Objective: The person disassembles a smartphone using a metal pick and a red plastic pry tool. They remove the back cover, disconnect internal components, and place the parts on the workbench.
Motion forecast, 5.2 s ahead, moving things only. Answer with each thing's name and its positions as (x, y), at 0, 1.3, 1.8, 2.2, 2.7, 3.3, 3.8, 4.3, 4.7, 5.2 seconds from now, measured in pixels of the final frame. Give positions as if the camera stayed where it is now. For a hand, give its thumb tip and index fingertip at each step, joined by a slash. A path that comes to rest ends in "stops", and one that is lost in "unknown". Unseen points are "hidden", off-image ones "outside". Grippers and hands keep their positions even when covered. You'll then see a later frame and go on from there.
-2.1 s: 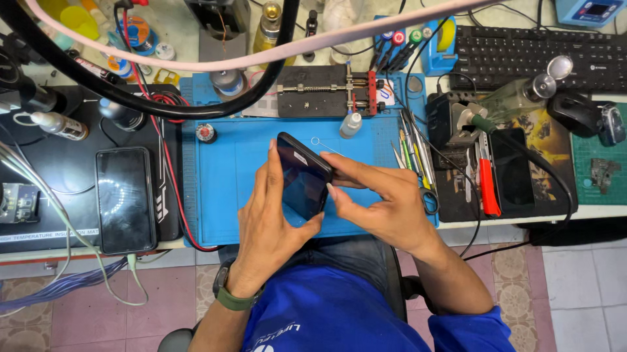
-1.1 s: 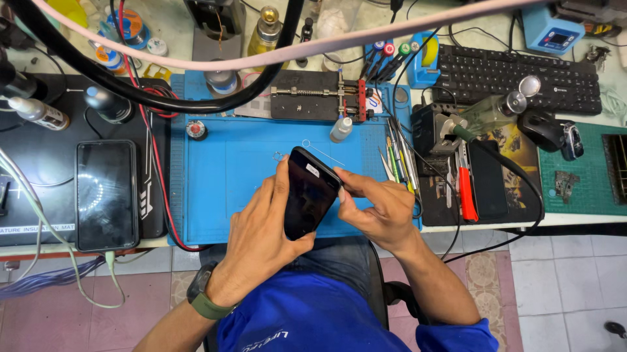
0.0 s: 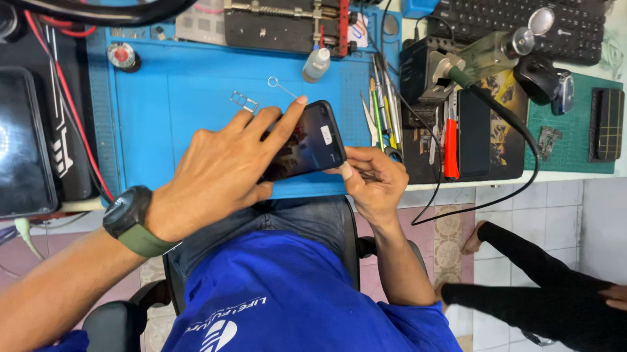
black smartphone: (302, 143) (252, 171) (259, 155) (284, 177) (244, 179) (243, 180) (236, 181) (224, 173) (220, 173) (194, 172)
red utility knife: (451, 143) (471, 142) (438, 187) (374, 171) (351, 184) (374, 191) (368, 192) (399, 164) (387, 183) (359, 162)
left hand: (266, 191)/(296, 98) (254, 162)/(269, 153) (278, 186)/(272, 142) (258, 185)/(271, 163) (268, 208)/(254, 212) (253, 206)/(241, 213) (253, 207)/(237, 214) (249, 198)/(232, 206) (237, 189)/(218, 191) (197, 176)/(172, 177)
right hand: (344, 162)/(343, 149) (464, 142)/(474, 134) (421, 174)/(431, 160) (321, 192)/(319, 162) (297, 212)/(297, 185) (308, 227)/(282, 208) (293, 229)/(267, 206) (297, 219)/(266, 201) (269, 218)/(240, 192) (244, 207)/(206, 179)

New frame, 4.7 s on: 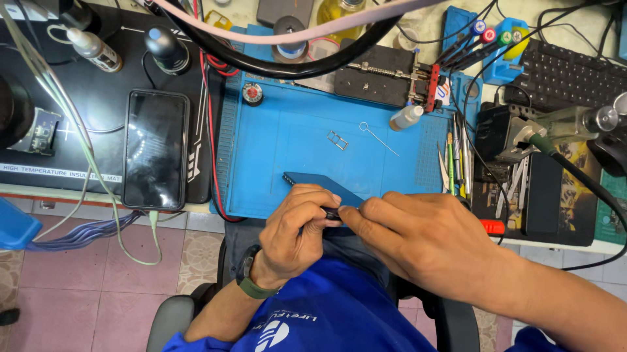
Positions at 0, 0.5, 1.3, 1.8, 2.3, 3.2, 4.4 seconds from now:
black smartphone: (323, 194) (301, 190) (299, 187) (297, 187) (291, 191) (289, 194) (331, 190)
red utility knife: (482, 226) (455, 202) (441, 180) (440, 179) (450, 162) hidden (379, 161)
left hand: (333, 209)/(321, 209) (302, 193)/(286, 192) (297, 193)/(286, 188) (297, 194)/(284, 189) (301, 197)/(283, 195) (298, 191)/(284, 194) (311, 187)/(311, 180)
right hand: (362, 239)/(342, 213) (341, 226)/(318, 198) (337, 211)/(307, 186) (333, 210)/(305, 187) (326, 216)/(303, 201) (330, 216)/(306, 204) (346, 190)/(329, 181)

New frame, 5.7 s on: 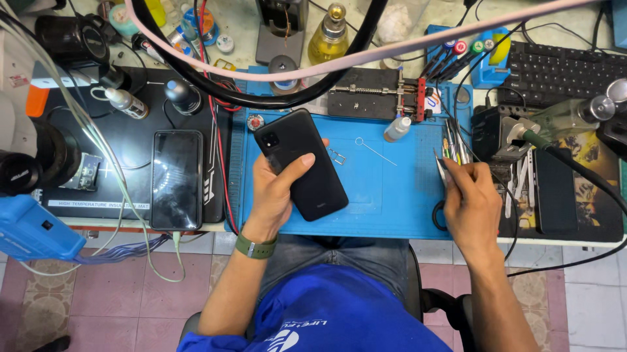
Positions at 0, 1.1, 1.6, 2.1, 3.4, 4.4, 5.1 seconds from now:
black smartphone: (301, 164) (314, 199) (315, 199) (318, 199) (360, 193) (370, 217) (346, 207)
black phone back cover: (301, 164) (336, 182) (357, 177) (376, 173) (456, 176) (469, 209) (469, 179)
red utility knife: (460, 176) (458, 198) stops
left hand: (311, 161)/(311, 141) (258, 172)/(312, 137) (263, 172)/(319, 146) (268, 175)/(324, 152) (307, 149)/(374, 139) (322, 173)/(382, 170) (293, 163)/(368, 150)
right hand: (447, 176)/(444, 159) (356, 240)/(354, 195) (387, 228)/(373, 188) (418, 209)/(381, 184) (489, 242)/(457, 173) (491, 273)/(457, 200) (493, 231)/(456, 181)

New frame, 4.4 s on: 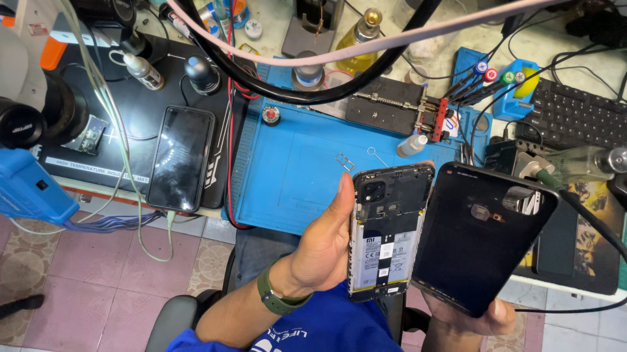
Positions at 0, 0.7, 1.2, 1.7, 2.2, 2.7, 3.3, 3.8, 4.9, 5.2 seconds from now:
black smartphone: (387, 233) (364, 218) (356, 222) (360, 220) (358, 217) (367, 227) (367, 218) (367, 217) (357, 222) (354, 221)
black phone back cover: (482, 238) (486, 207) (441, 184) (309, 183) (319, 176) stops
red utility knife: (471, 225) (471, 225) (471, 225) (471, 225) (471, 225) (471, 225) (476, 206) (485, 235) (419, 178) (401, 169)
left hand: (344, 180)/(406, 187) (317, 166)/(394, 164) (321, 177)/(358, 152) (327, 197)/(334, 159) (325, 202)/(322, 160) (333, 227)/(315, 196) (346, 221)/(337, 208) (343, 220)/(335, 212) (345, 227)/(327, 218) (344, 229)/(329, 216)
right hand: (500, 307)/(473, 227) (507, 265)/(475, 207) (454, 218)/(440, 190) (353, 194)/(356, 169) (378, 166)/(378, 146) (398, 242)/(395, 227) (464, 209)/(488, 190) (490, 227)/(495, 208) (364, 208)/(368, 201) (352, 203)/(354, 198)

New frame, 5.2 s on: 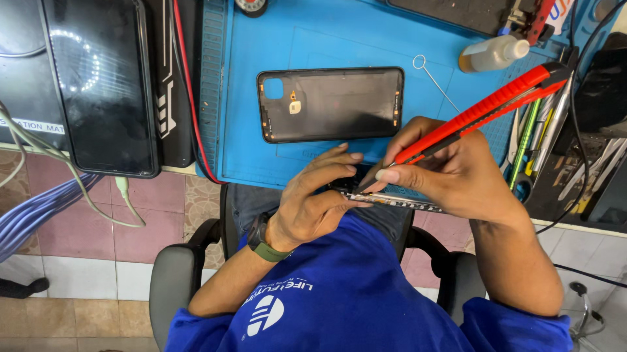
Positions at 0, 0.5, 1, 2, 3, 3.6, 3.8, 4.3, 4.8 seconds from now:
black smartphone: (387, 197) (387, 196) (386, 195) (391, 196) (386, 183) (390, 180) (394, 182) (399, 183) (401, 184)
red utility knife: (474, 117) (474, 115) (472, 112) (478, 114) (484, 250) (485, 248) (469, 268) (424, 274) (424, 271)
left hand: (370, 202)/(352, 191) (370, 200)/(349, 190) (369, 199)/(345, 191) (369, 198)/(350, 191) (366, 189)/(344, 184) stops
right hand: (388, 173)/(390, 161) (387, 174)/(389, 161) (387, 170)/(389, 161) (390, 173)/(392, 165) (394, 212)/(401, 202) (392, 212)/(399, 200) (388, 222)/(393, 210) (376, 223)/(378, 218) (378, 218)/(381, 212)

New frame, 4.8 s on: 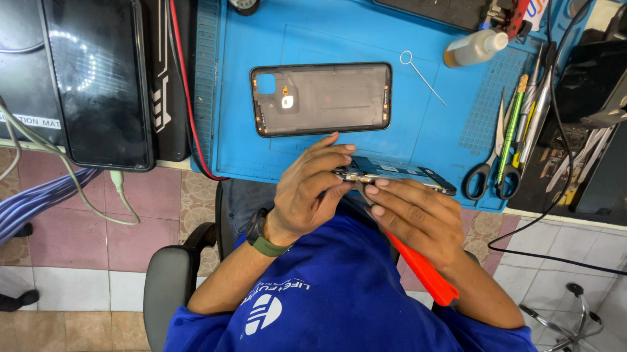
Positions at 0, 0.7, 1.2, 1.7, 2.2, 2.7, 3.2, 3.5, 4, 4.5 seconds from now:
black smartphone: (394, 175) (394, 172) (394, 173) (377, 171) (366, 172) (368, 175) (376, 174) (378, 173) (382, 172) (404, 180)
red utility knife: (416, 260) (443, 252) (494, 246) (384, 191) (382, 193) (393, 195) (409, 197) (412, 199) (439, 208) (614, 218)
small scrap of clear film: hidden hidden hidden hidden hidden hidden (384, 170) (387, 170) (407, 169) (494, 178)
left hand: (361, 182)/(338, 178) (355, 175)/(358, 171) (360, 172)/(357, 166) (355, 175)/(353, 165) (354, 175)/(349, 167) (355, 181)/(349, 174) (357, 179)/(350, 173) (357, 178)/(349, 172) (359, 177)/(349, 169) (352, 178)/(358, 178)
right hand: (371, 209)/(375, 203) (382, 194)/(392, 190) (439, 175)/(439, 153) (371, 185)/(363, 162) (368, 185)/(369, 165) (374, 186)/(378, 170) (388, 188)/(394, 172) (390, 186)/(396, 172) (413, 183)/(420, 176) (501, 186)/(499, 186)

